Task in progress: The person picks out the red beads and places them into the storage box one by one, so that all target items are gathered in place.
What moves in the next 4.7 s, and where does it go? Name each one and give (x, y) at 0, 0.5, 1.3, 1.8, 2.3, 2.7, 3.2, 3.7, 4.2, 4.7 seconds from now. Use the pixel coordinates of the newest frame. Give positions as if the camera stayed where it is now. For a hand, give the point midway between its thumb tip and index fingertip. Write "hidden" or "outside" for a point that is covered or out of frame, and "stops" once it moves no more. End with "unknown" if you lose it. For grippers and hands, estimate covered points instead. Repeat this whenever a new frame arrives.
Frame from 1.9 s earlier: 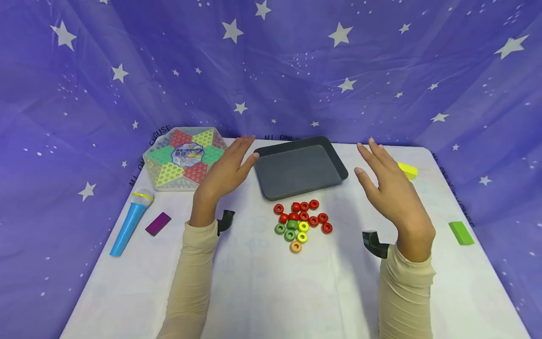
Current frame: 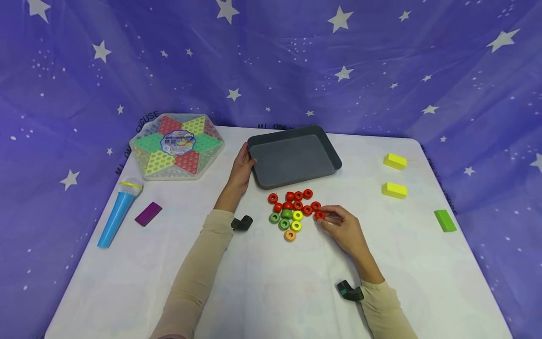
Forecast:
red ring bead: (320, 216) (314, 176) (290, 144) stops
right hand: (322, 217) (316, 174) (293, 139) (292, 143) (301, 131) (312, 138) (328, 180) (321, 203) (317, 209) (322, 203)

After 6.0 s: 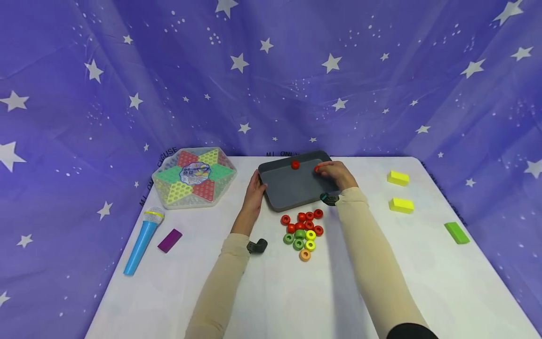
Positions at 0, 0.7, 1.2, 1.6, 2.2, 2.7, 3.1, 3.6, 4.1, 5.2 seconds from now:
red ring bead: (318, 214) (318, 214) (318, 214) (318, 214) (318, 214) (318, 214) (317, 213) (317, 212) (320, 206) (307, 173)
right hand: (320, 169) (316, 168) (317, 161) (321, 159) (329, 189) (325, 209) (318, 213) (318, 215) (321, 208) (308, 174)

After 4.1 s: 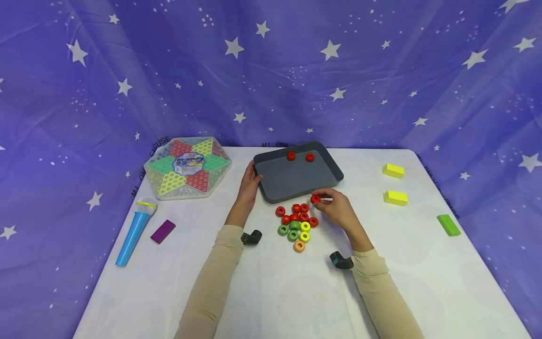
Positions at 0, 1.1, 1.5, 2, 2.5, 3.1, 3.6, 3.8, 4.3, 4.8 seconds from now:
red ring bead: (316, 199) (304, 165) (295, 163) stops
right hand: (317, 201) (304, 166) (296, 167) (296, 163) (298, 166) (306, 199) (308, 211) (307, 212) stops

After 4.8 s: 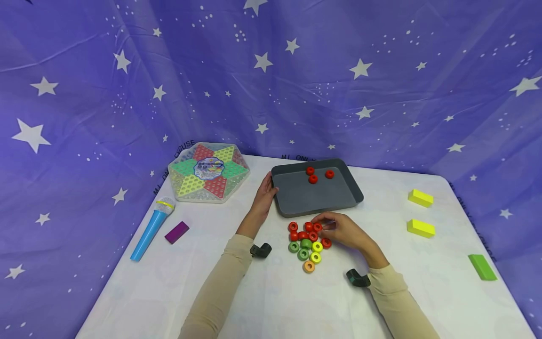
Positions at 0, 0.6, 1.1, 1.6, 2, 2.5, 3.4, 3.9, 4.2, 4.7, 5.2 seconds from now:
red ring bead: (318, 227) (317, 210) (311, 185) (304, 176) stops
right hand: (318, 231) (318, 214) (311, 187) (304, 178) (300, 179) (300, 178) (300, 171) (312, 195) (318, 218) (324, 240) (326, 246)

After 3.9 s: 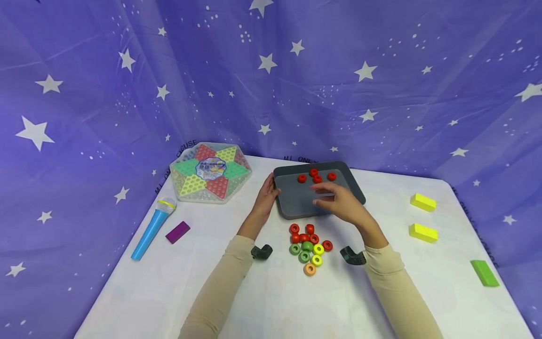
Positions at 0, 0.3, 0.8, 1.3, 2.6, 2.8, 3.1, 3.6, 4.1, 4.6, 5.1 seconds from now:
red ring bead: (328, 246) (328, 246) (328, 246) (327, 244) (329, 187) (329, 186) stops
right hand: (315, 197) (320, 220) (326, 243) (328, 249) (330, 189) (332, 186) (332, 184) (330, 184) (334, 178) (326, 192) (319, 226)

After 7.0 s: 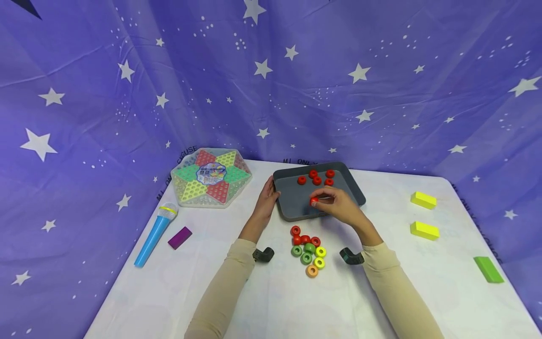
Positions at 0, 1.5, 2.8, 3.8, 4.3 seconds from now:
red ring bead: (314, 201) (304, 177) stops
right hand: (314, 203) (309, 182) (318, 226) (316, 245) (318, 238)

